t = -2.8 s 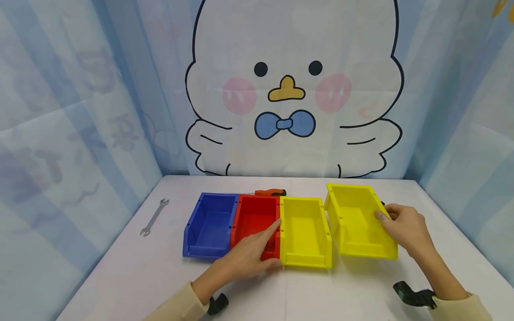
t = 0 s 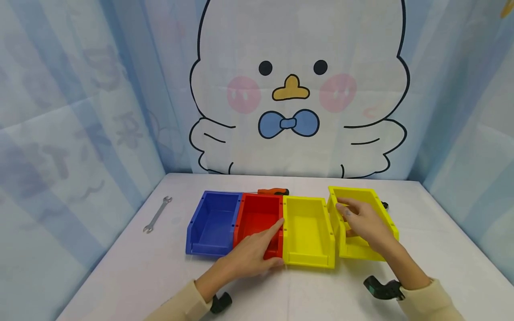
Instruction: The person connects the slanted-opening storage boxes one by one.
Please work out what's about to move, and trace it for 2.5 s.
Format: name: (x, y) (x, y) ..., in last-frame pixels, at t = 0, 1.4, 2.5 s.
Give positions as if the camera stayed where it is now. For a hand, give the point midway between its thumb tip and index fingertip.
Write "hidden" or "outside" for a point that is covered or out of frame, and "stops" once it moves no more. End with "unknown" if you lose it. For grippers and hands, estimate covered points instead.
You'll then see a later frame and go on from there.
right hand: (337, 201) (334, 207) (332, 213)

